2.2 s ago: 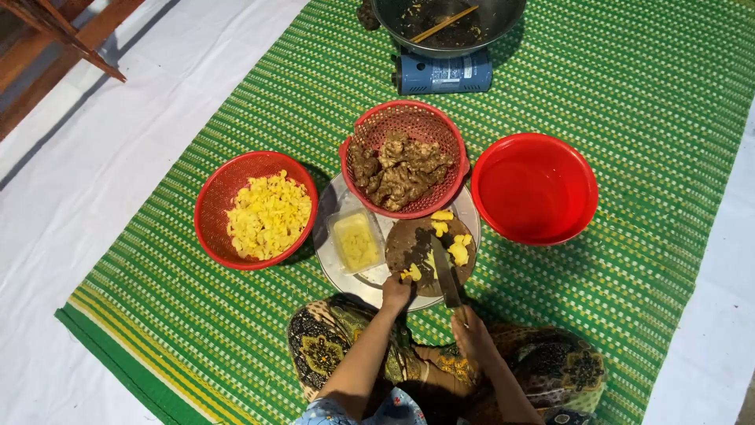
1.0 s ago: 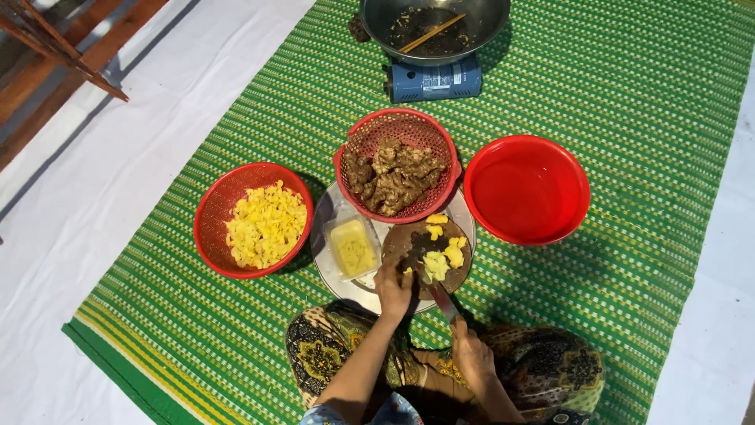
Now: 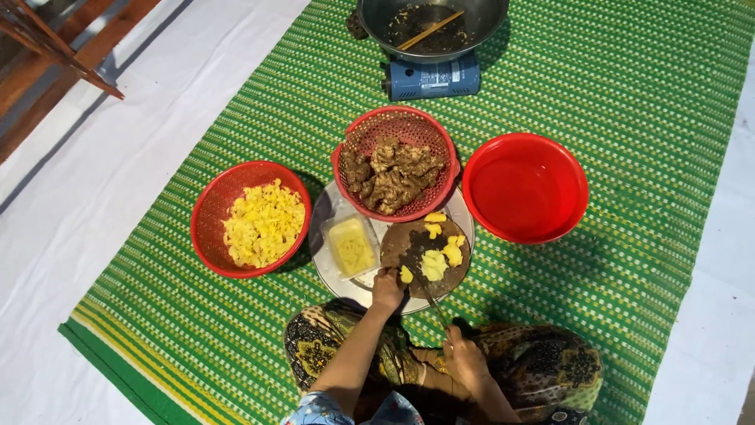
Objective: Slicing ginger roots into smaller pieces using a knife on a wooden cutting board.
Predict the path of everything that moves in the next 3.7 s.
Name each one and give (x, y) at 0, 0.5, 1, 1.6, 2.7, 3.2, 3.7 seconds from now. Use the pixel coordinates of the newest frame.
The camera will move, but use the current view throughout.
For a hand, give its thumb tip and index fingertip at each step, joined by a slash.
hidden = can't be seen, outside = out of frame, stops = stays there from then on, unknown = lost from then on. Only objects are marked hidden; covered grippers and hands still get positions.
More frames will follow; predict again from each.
kitchen knife: (434, 306) (433, 299) (427, 302) (427, 305) (423, 299) (417, 291) (415, 290)
left hand: (401, 285)/(395, 270) (405, 284)/(401, 274) (404, 285)/(402, 279) (408, 286)/(406, 287) stops
right hand: (450, 336)/(446, 337) (448, 341)/(445, 325) (460, 348)/(450, 338) (460, 349)/(448, 343) (453, 345)/(443, 336) (461, 346)/(433, 324) (442, 318)/(447, 311)

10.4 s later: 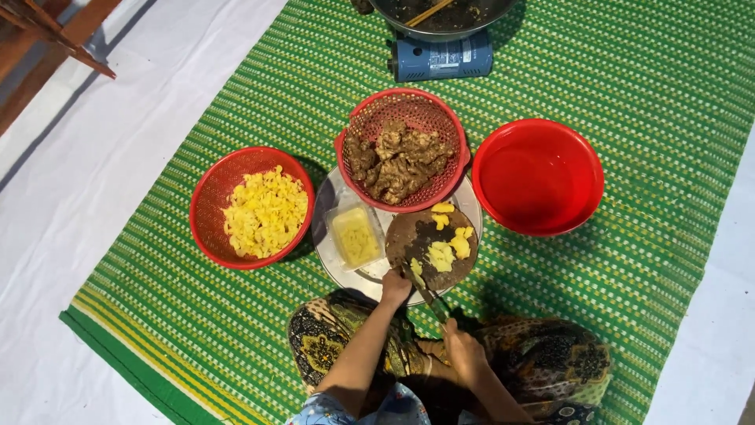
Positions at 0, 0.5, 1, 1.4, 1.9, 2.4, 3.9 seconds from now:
kitchen knife: (429, 297) (428, 293) (427, 292) (429, 285) (443, 275) (442, 290) (444, 293)
left hand: (407, 280)/(404, 283) (409, 280)/(406, 278) (407, 280)/(407, 276) (411, 276)/(406, 274) (408, 272)/(407, 263) (413, 272)/(403, 260) (413, 269)/(409, 250)
right hand: (445, 335)/(454, 330) (445, 330)/(450, 326) (449, 325)/(449, 316) (448, 304)/(444, 311) (449, 321)/(457, 313) (452, 329)/(460, 317) (454, 340)/(464, 327)

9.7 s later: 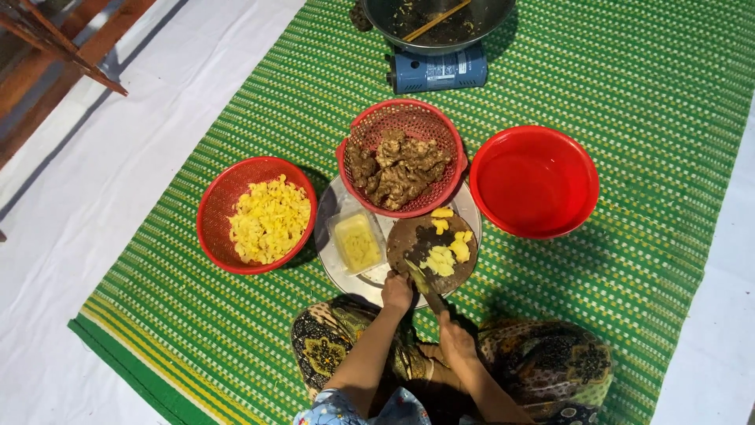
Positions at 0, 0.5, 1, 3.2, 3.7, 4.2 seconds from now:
left hand: (404, 288)/(408, 280) (403, 285)/(404, 284) (411, 274)/(404, 265) unknown
right hand: (453, 325)/(444, 315) (458, 330)/(454, 333) (453, 332)/(455, 325) (444, 337)/(450, 320) (447, 332)/(453, 319) (452, 339)/(455, 329)

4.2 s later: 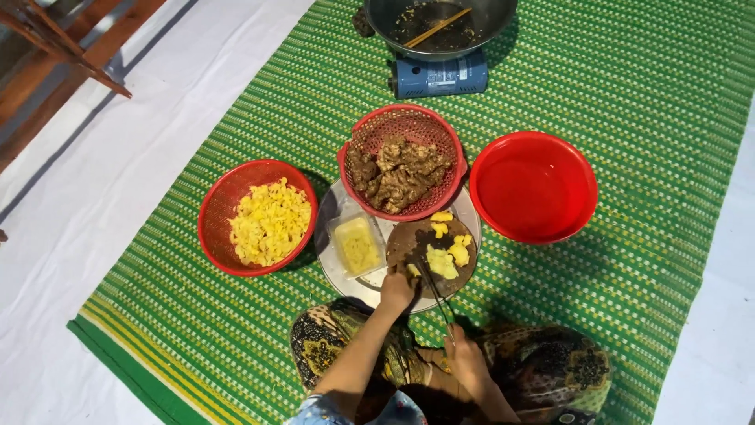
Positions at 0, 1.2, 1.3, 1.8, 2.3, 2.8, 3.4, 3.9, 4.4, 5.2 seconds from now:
kitchen knife: (438, 296) (428, 298) (427, 298) (426, 299) (420, 293) (420, 292) (418, 288) (429, 295) (426, 300) (421, 294)
left hand: (414, 279)/(401, 262) (409, 294)/(409, 295) (410, 294)/(410, 292) (408, 292)/(410, 290) (407, 292)/(410, 293) (410, 290)/(411, 289) (412, 289)/(406, 285) (413, 293)/(408, 280) (410, 291)/(410, 286) (409, 292)/(406, 291)
right hand: (451, 344)/(454, 334) (462, 344)/(456, 337) (460, 343)/(449, 330) (453, 340)/(449, 324) (446, 332)/(441, 319) (441, 326)/(442, 317) (441, 325)/(440, 311) (447, 318)/(453, 312) (465, 335)/(450, 331) (446, 335)/(448, 319)

